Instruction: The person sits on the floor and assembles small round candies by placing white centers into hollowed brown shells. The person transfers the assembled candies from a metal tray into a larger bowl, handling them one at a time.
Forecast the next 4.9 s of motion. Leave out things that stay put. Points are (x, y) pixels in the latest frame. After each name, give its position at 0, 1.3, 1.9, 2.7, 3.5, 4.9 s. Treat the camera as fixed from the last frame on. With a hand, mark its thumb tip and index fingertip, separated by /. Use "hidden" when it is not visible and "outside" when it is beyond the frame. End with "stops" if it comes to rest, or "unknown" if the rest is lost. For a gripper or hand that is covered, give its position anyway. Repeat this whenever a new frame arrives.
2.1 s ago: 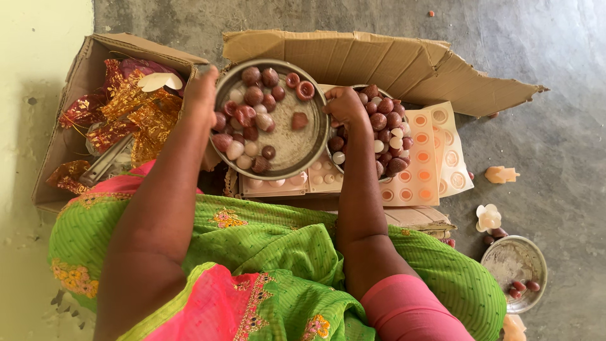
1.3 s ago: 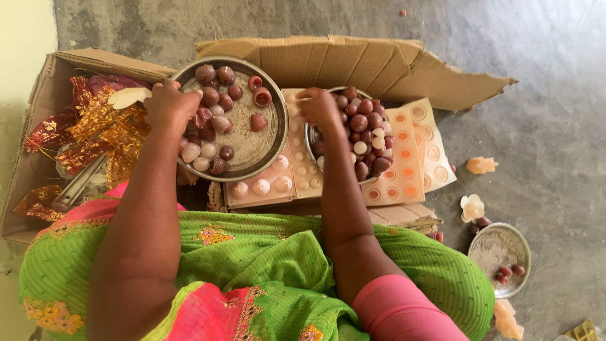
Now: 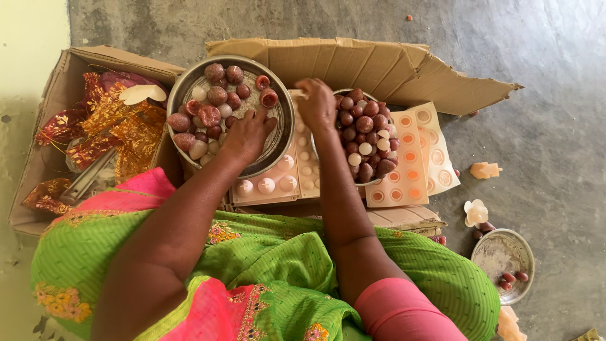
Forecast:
left hand: (259, 134)/(270, 125) (270, 135)/(272, 123) (278, 136)/(275, 124) (284, 129)/(279, 116) (249, 156)/(246, 147) (249, 147)/(242, 139)
right hand: (296, 97)/(297, 86) (319, 132)/(325, 126) (318, 125)/(327, 120) (317, 109)/(320, 101) (339, 133)/(343, 121) (331, 135)/(339, 123)

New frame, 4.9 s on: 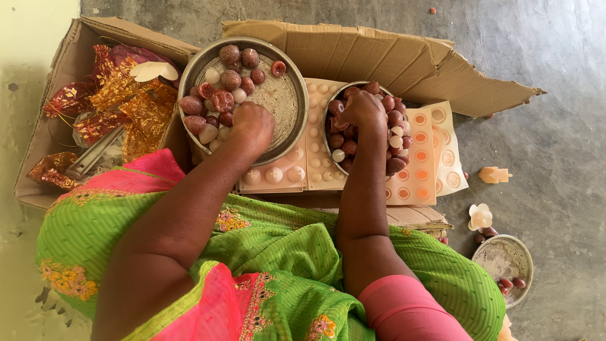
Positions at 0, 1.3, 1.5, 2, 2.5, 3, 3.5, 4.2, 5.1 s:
left hand: (258, 134)/(252, 126) (247, 115)/(248, 113) (251, 117)/(250, 115) (247, 138)/(245, 127) (262, 127)/(264, 125) (280, 134)/(287, 121) (305, 113)/(314, 85) (300, 101)/(300, 86) (299, 102)/(299, 88)
right hand: (342, 128)/(350, 116) (246, 154)/(243, 142) (258, 145)/(257, 135) (346, 102)/(348, 90) (345, 100)/(349, 93) (336, 95)/(340, 78) (322, 99)/(320, 83) (345, 110)/(355, 104) (343, 98)/(341, 89)

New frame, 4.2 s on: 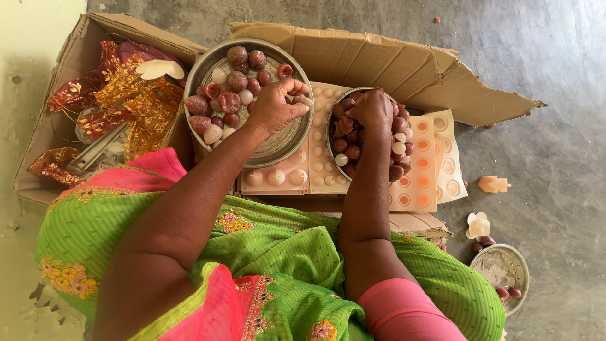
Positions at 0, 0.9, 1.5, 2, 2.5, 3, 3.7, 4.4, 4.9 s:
left hand: (306, 107)/(306, 92) (305, 108)/(306, 94) (305, 108)/(306, 94) (305, 108)/(307, 95) (305, 110)/(306, 97) (305, 110)/(307, 97) (307, 112)/(307, 97) (307, 110)/(300, 103) (284, 104)/(288, 102)
right hand: (349, 117)/(359, 111) (348, 105)/(346, 96) (359, 120)/(357, 104) (356, 120)/(352, 111) (354, 110)/(354, 104) (351, 105)/(353, 100) (348, 104)/(348, 96) (333, 124)/(332, 108) (337, 145)/(335, 136)

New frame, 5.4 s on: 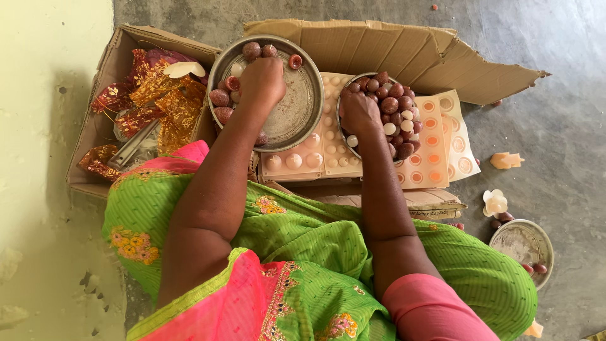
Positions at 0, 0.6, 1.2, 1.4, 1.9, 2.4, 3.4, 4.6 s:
left hand: (275, 80)/(276, 76) (255, 80)/(244, 58) (250, 71)/(242, 64) (251, 73)/(244, 61) (259, 81)/(248, 66) (340, 86)/(333, 94) (302, 126)/(300, 124) (354, 120)/(356, 107)
right hand: (342, 116)/(340, 112) (260, 105)/(268, 97) (359, 111)/(365, 98) (360, 124)/(365, 108) (357, 126)/(365, 100) (337, 98)/(338, 81) (387, 111)/(395, 94) (377, 115)/(376, 100)

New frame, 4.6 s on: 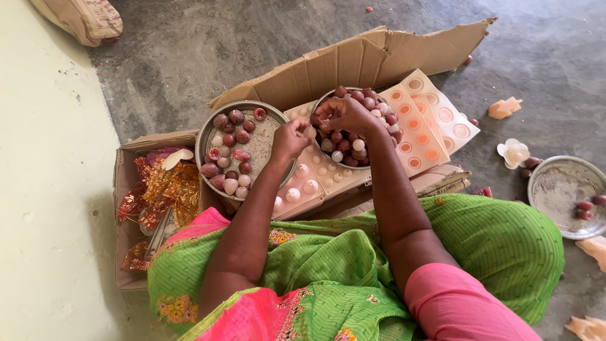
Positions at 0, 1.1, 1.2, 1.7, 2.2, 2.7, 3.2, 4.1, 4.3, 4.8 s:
left hand: (312, 140)/(309, 129) (267, 135)/(267, 134) (257, 136)/(255, 135) (252, 147)/(244, 139) (289, 146)/(280, 139) (270, 136)/(252, 113) (274, 136)/(265, 120) (268, 128)/(265, 117) (269, 126)/(266, 118) (276, 118)/(269, 117)
right hand: (323, 128)/(317, 117) (337, 135)/(331, 124) (339, 141)/(334, 128) (351, 134)/(345, 123) (338, 137)/(338, 130) (323, 139)/(326, 131) (322, 138)/(323, 129) (323, 140)/(326, 131) (323, 139)/(326, 130) (305, 150)/(306, 140)

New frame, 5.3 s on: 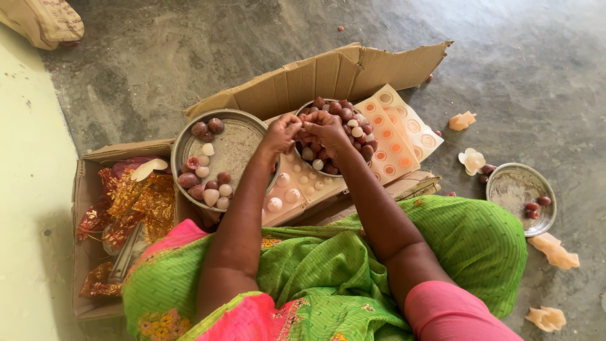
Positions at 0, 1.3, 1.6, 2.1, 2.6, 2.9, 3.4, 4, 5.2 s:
left hand: (299, 123)/(300, 125) (296, 118)/(296, 123) (302, 116)/(301, 129) (289, 110)/(294, 121) (274, 124)/(272, 121) (267, 113)/(266, 117) (272, 114)/(271, 118) (299, 112)/(296, 117) (260, 150)/(254, 150)
right hand: (306, 121)/(305, 120) (335, 128)/(341, 128) (321, 125)/(319, 114) (317, 114)/(318, 100) (315, 115)/(313, 108) (309, 119)/(308, 111) (312, 119)/(311, 113) (304, 133)/(298, 110) (354, 151)/(360, 142)

